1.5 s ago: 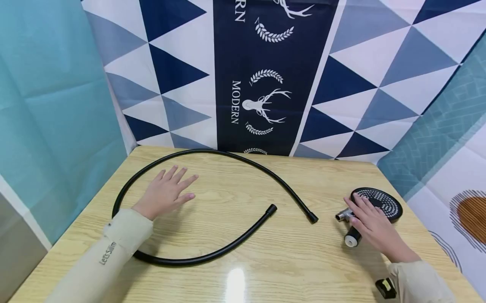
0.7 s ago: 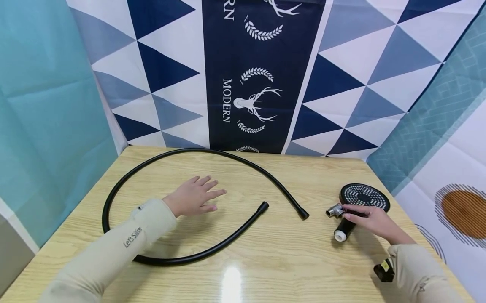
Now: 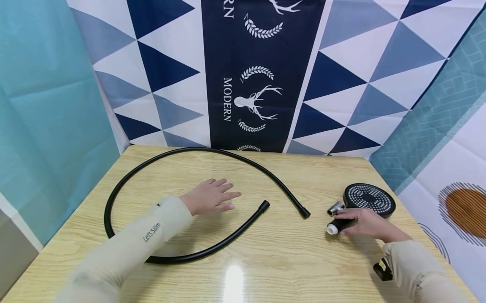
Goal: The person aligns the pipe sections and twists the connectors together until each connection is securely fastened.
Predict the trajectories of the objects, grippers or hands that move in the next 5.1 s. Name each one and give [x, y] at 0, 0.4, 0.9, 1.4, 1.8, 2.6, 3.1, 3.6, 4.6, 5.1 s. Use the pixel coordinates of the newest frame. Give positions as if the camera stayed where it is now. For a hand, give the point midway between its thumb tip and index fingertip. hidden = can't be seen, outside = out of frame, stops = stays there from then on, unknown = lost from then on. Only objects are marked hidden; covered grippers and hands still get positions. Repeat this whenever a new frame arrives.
black handheld shower head: [363, 205] [365, 206] [366, 211] [373, 221] [379, 227] [379, 226] [379, 226] [377, 227] [379, 228] [379, 231]
left hand: [244, 200] [253, 206] [253, 205] [261, 207] [286, 199] [305, 206] [310, 210] [311, 215] [305, 219] [305, 221]
right hand: [346, 228] [344, 230] [338, 226] [337, 228] [335, 224] [332, 220] [332, 220] [330, 224] [328, 216] [328, 218]

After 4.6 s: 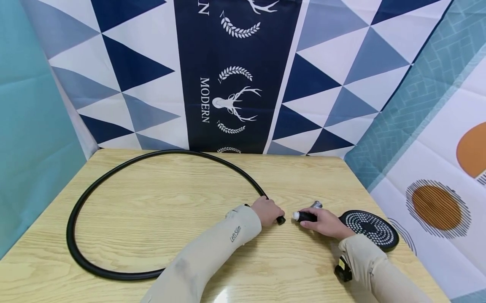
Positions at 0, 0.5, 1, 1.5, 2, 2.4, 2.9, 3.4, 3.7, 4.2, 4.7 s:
black flexible shower hose: [86, 194] [84, 195] [84, 196] [82, 197] [73, 198] [71, 198] [66, 197] [58, 201] stops
black handheld shower head: [355, 226] [355, 230] [355, 229] [355, 229] [355, 229] [355, 224] [355, 222] [353, 213] [359, 216] [359, 222] [352, 220]
left hand: [286, 221] [286, 222] [284, 225] [289, 219] [287, 207] [283, 199] [280, 187] [282, 184] [284, 184] [280, 189] [273, 204]
right hand: [307, 217] [308, 218] [309, 218] [310, 218] [318, 208] [311, 199] [304, 192] [302, 185] [306, 191] [304, 199] [293, 205]

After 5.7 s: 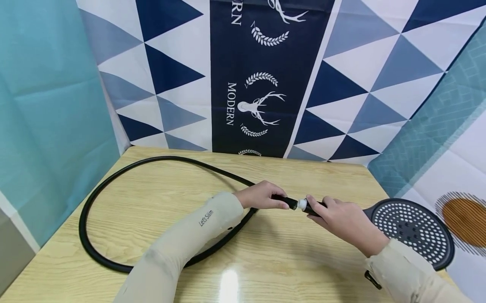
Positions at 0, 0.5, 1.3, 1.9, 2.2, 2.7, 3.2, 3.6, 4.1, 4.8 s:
black flexible shower hose: [95, 194] [93, 194] [91, 196] [85, 198] stops
black handheld shower head: [384, 225] [386, 224] [389, 219] [390, 220] [389, 218] [390, 220] [389, 220] [390, 219] [396, 216] [397, 220]
left hand: [295, 206] [298, 206] [302, 204] [303, 203] [303, 201] [303, 199] [303, 198] [303, 200] [306, 200] [309, 200]

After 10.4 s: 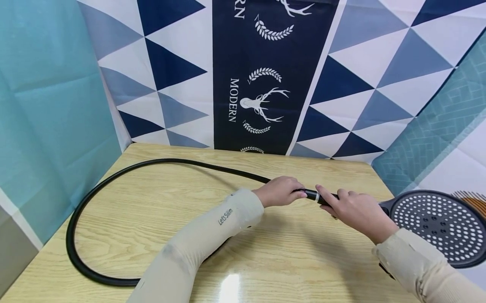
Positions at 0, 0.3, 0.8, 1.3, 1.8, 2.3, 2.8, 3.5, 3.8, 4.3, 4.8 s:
black handheld shower head: [406, 220] [406, 219] [403, 217] [405, 217] [402, 215] [401, 214] [398, 210] [394, 207] [396, 209] stops
right hand: [328, 198] [329, 196] [328, 194] [329, 193] [329, 194] [329, 193] [327, 190] [324, 189] stops

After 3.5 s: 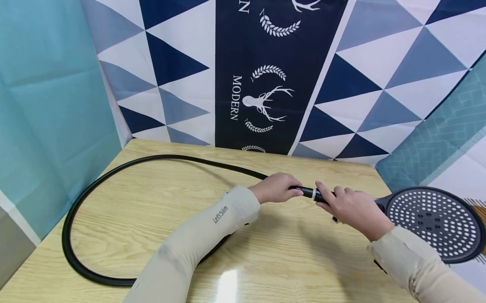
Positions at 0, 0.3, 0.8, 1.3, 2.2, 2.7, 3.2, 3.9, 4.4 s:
black handheld shower head: [400, 215] [403, 217] [403, 219] [406, 220] stops

